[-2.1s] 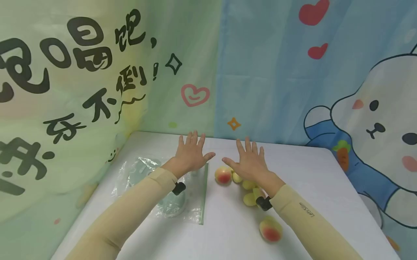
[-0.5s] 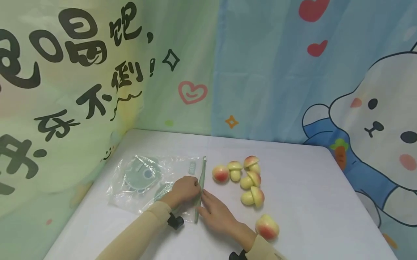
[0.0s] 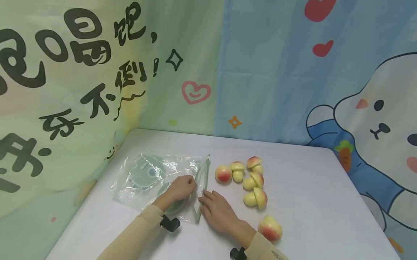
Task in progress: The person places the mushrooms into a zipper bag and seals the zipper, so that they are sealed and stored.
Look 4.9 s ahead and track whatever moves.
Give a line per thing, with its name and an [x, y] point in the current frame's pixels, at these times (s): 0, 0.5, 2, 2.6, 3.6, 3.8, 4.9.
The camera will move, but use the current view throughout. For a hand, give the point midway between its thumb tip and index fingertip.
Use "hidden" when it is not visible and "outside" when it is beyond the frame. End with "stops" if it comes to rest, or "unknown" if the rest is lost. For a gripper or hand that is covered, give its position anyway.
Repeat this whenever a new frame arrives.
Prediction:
yellow toy mushroom with red cap: [223, 174] [223, 174] [220, 174] [219, 176] [202, 182] [201, 183] [192, 187]
left hand: [199, 184] [186, 171] [196, 177] [195, 178] [196, 178] [197, 178] [200, 176]
right hand: [206, 200] [209, 199] [226, 170] [225, 175] [209, 180] [206, 181] [199, 183]

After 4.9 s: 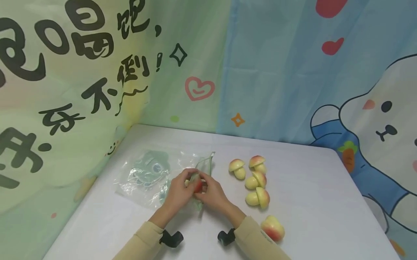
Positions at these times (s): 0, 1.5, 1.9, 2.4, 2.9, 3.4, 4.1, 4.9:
yellow toy mushroom with red cap: [272, 228] [272, 228] [272, 232] [276, 231] [249, 206] [222, 184] [209, 179] [202, 178]
right hand: [201, 182] [274, 204] [270, 222] [278, 224] [254, 202] [228, 180] [215, 175] [206, 174]

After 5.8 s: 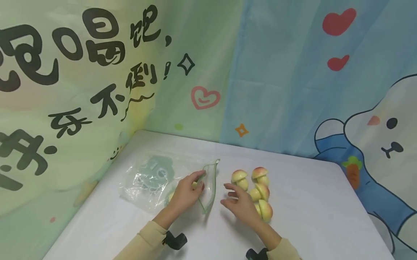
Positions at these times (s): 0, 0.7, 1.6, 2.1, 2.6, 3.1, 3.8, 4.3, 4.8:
yellow toy mushroom with red cap: [265, 210] [257, 210] [259, 212] [258, 213] [245, 204] [228, 196] [213, 194] [207, 194] [205, 193]
left hand: [210, 175] [208, 175] [206, 177] [205, 176] [205, 176] [205, 178] [209, 184] stops
right hand: [227, 191] [268, 197] [265, 207] [264, 208] [251, 201] [235, 192] [220, 190] [212, 191] [207, 190]

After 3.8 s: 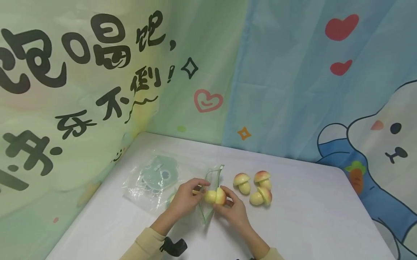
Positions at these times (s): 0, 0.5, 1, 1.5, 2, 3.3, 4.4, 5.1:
yellow toy mushroom with red cap: [216, 196] [209, 197] [208, 196] [206, 196] [206, 193] [205, 177] [206, 171] [206, 171]
left hand: [211, 187] [211, 188] [214, 188] [212, 190] [210, 184] [204, 175] stops
right hand: [222, 193] [215, 194] [209, 192] [210, 191] [213, 189] [207, 185] [272, 187] [265, 190]

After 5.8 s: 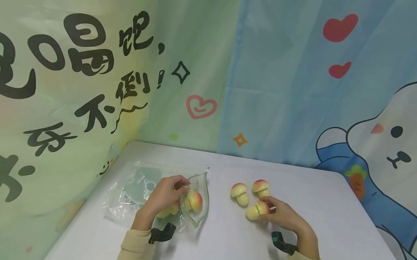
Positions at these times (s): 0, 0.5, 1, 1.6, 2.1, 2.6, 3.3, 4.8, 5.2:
yellow toy mushroom with red cap: [257, 212] [236, 201] [215, 192] [207, 193] [203, 195] [195, 204] [190, 203] stops
left hand: [194, 185] [197, 185] [199, 186] [202, 186] [204, 186] [206, 187] [205, 186] stops
right hand: [262, 206] [241, 196] [221, 190] [214, 191] [207, 194] [201, 200] [212, 192] [245, 184] [242, 186]

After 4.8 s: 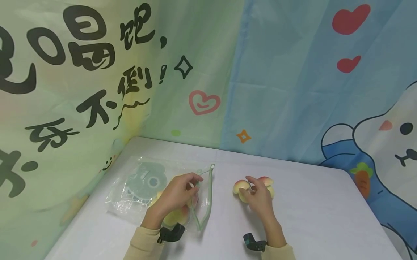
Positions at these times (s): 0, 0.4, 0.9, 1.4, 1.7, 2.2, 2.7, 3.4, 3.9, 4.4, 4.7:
yellow toy mushroom with red cap: [242, 190] [241, 189] [239, 189] [228, 187] [215, 190] [208, 191] [205, 194] [198, 201] stops
right hand: [248, 181] [245, 184] [243, 183] [233, 182] [219, 186] [212, 189] [208, 193] [205, 196] [218, 188] [238, 180] [252, 177]

